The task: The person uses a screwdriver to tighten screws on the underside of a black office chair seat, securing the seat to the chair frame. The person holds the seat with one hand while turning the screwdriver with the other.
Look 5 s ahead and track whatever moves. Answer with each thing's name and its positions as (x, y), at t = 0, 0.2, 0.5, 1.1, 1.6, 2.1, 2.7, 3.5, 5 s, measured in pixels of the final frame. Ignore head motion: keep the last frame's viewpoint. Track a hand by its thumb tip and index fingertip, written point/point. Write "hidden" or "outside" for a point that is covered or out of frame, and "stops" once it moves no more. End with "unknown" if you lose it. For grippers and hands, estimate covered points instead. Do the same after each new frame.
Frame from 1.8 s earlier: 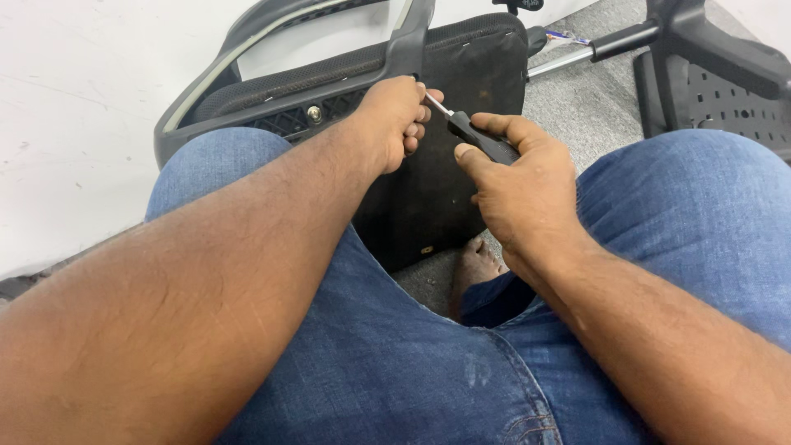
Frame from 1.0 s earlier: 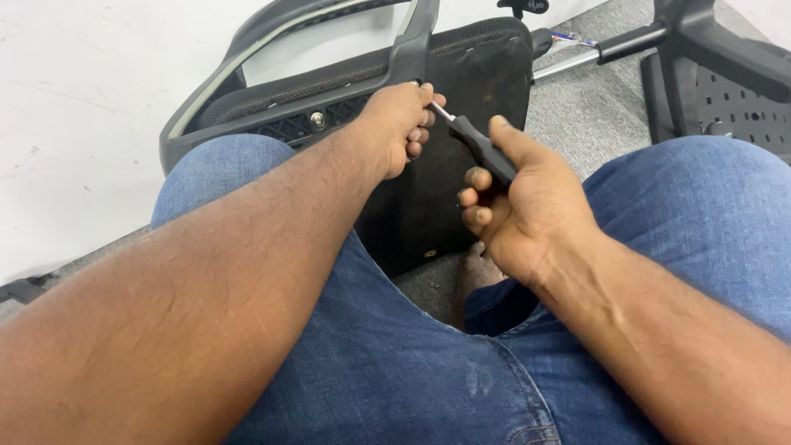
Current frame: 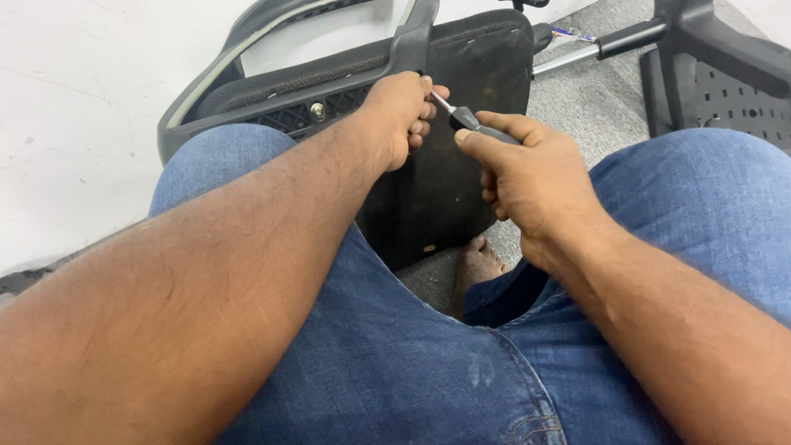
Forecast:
right hand: (465, 144)/(470, 126) (462, 153)/(474, 115) (499, 101)/(485, 121) (494, 106)/(477, 126) (471, 123)/(475, 110) (462, 146)/(469, 110) (446, 154)/(467, 110) (490, 118)/(470, 135) (465, 143)/(473, 124)

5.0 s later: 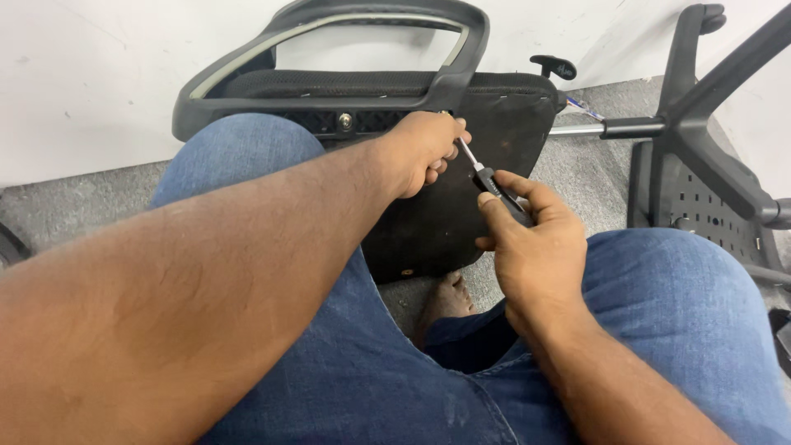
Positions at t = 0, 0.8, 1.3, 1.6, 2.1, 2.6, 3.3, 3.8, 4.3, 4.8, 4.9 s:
left hand: (459, 126)/(467, 142) (456, 124)/(466, 139) (455, 125)/(467, 140) (452, 127)/(465, 138) (449, 124)/(464, 138) (448, 123)/(464, 137) (446, 120)/(462, 132) (446, 119)/(463, 131) (448, 111)/(463, 134) stops
right hand: (482, 197)/(492, 179) (509, 189)/(493, 204) (496, 193)/(489, 192) (485, 206)/(497, 190) (485, 199)/(488, 182) (521, 189)/(495, 188) (547, 199)/(492, 196) (501, 189)/(485, 195) (498, 189)/(488, 190) (535, 186)/(498, 195) (540, 193)/(494, 204)

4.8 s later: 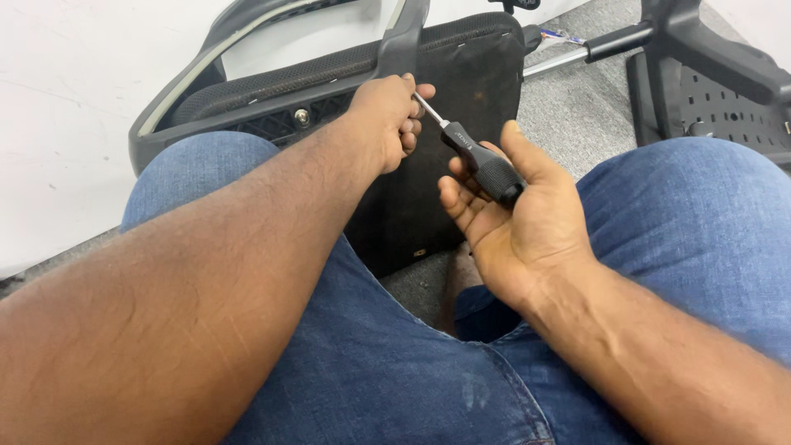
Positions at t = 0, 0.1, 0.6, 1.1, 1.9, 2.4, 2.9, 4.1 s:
left hand: (406, 76)/(430, 93) (406, 77)/(430, 94) (405, 77)/(431, 95) (404, 78)/(430, 95) (405, 75)/(431, 95) (403, 75)/(432, 97) (404, 77)/(431, 96) (435, 78)/(433, 119)
right hand: (507, 127)/(472, 148) (514, 134)/(470, 158) (456, 156)/(459, 144) (448, 170)/(460, 144) (495, 138)/(461, 164) (461, 147)/(446, 161) (443, 159)/(454, 136) (445, 165)/(450, 136)

